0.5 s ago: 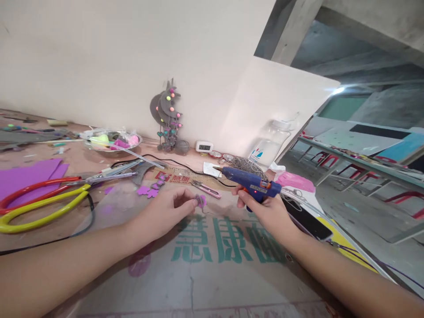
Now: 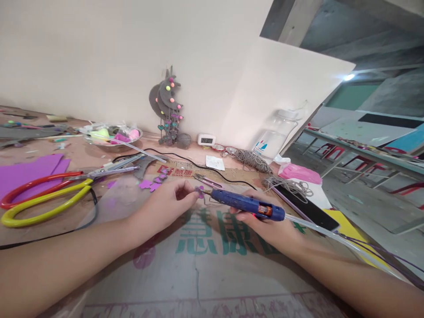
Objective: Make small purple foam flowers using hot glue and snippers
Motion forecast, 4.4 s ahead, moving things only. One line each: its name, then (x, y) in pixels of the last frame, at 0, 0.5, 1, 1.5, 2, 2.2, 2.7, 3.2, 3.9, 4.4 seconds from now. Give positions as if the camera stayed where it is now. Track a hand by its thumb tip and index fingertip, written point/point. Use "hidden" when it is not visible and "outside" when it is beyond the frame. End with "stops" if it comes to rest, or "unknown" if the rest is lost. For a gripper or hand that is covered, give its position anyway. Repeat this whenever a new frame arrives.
blue hot glue gun: (246, 204) (243, 203) (243, 203) (243, 203) (242, 204) (242, 204) (253, 174) (233, 152) stops
right hand: (235, 212)/(236, 211) (233, 210)/(239, 211) (233, 209)/(240, 211) (233, 210)/(241, 212) (232, 210)/(240, 211) (231, 213)/(239, 211) (242, 184)/(237, 188) (231, 158)/(233, 161) (244, 167)/(249, 168) (211, 188)/(206, 189)

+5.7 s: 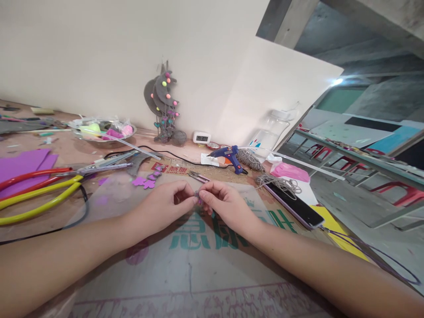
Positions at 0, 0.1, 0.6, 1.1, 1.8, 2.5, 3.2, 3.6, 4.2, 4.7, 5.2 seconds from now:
left hand: (196, 199)/(193, 206) (197, 199)/(194, 206) (197, 191)/(196, 200) (195, 191)/(194, 199) (197, 192)/(196, 200) (196, 193)/(196, 200) (195, 193)/(196, 198) (196, 193)/(196, 197) (196, 192)/(196, 199) (197, 191)/(199, 196) (196, 191)/(193, 198)
right hand: (199, 193)/(201, 196) (199, 193)/(201, 197) (200, 191)/(202, 198) (205, 185)/(203, 196) (201, 190)/(204, 197) (209, 182)/(207, 184) (208, 189)/(205, 181) (209, 191)/(204, 181) (209, 182)/(204, 185) (203, 188)/(205, 194) (213, 185)/(208, 177)

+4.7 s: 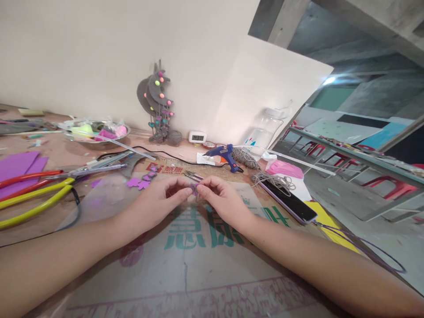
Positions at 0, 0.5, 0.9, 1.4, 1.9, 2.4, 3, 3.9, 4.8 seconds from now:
left hand: (191, 190)/(194, 195) (191, 190)/(188, 197) (190, 190)/(188, 197) (190, 190)/(189, 197) (190, 190)/(187, 199) (189, 190)/(187, 199) (191, 186)/(194, 189) (191, 193)/(189, 200) (193, 195)/(190, 203)
right hand: (197, 187)/(200, 193) (208, 184)/(203, 176) (207, 187)/(201, 178) (208, 189)/(202, 181) (208, 178)/(206, 188) (197, 188)/(198, 192) (197, 188)/(198, 194) (199, 187)/(199, 192) (198, 189)/(196, 191)

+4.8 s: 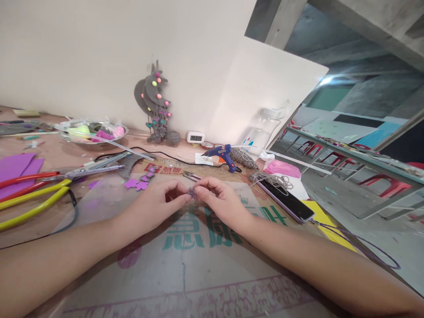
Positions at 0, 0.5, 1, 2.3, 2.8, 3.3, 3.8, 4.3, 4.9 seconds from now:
left hand: (191, 196)/(188, 203) (191, 195)/(188, 203) (190, 187)/(194, 188) (189, 186)/(188, 197) (189, 187)/(185, 199) (191, 194)/(187, 202) (190, 190)/(192, 194) (191, 192)/(191, 198) (190, 192)/(187, 201)

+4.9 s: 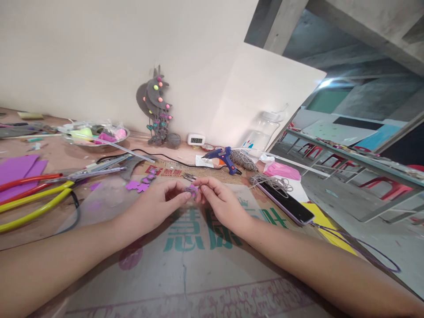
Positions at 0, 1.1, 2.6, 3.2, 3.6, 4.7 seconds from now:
blue hot glue gun: (219, 154) (219, 154) (235, 151) (238, 187) (229, 197) (227, 201)
right hand: (203, 186)/(194, 187) (233, 168)/(227, 164) (229, 160)/(231, 167) (228, 197)/(224, 196) (219, 207)/(227, 208) (216, 209)/(227, 211)

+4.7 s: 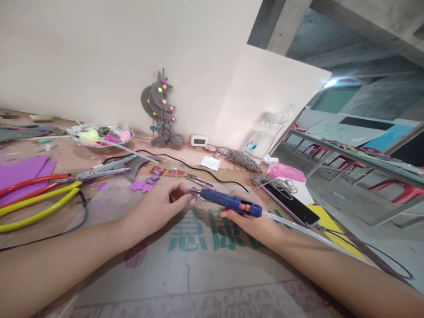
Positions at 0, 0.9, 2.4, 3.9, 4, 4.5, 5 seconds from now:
blue hot glue gun: (230, 202) (231, 201) (230, 199) (235, 195) (233, 197) (232, 197) (248, 178)
right hand: (219, 211)/(230, 212) (220, 209)/(228, 209) (221, 207)/(230, 209) (228, 203)/(227, 208) (227, 205)/(227, 207) (224, 205)/(228, 201) (243, 184)/(234, 192)

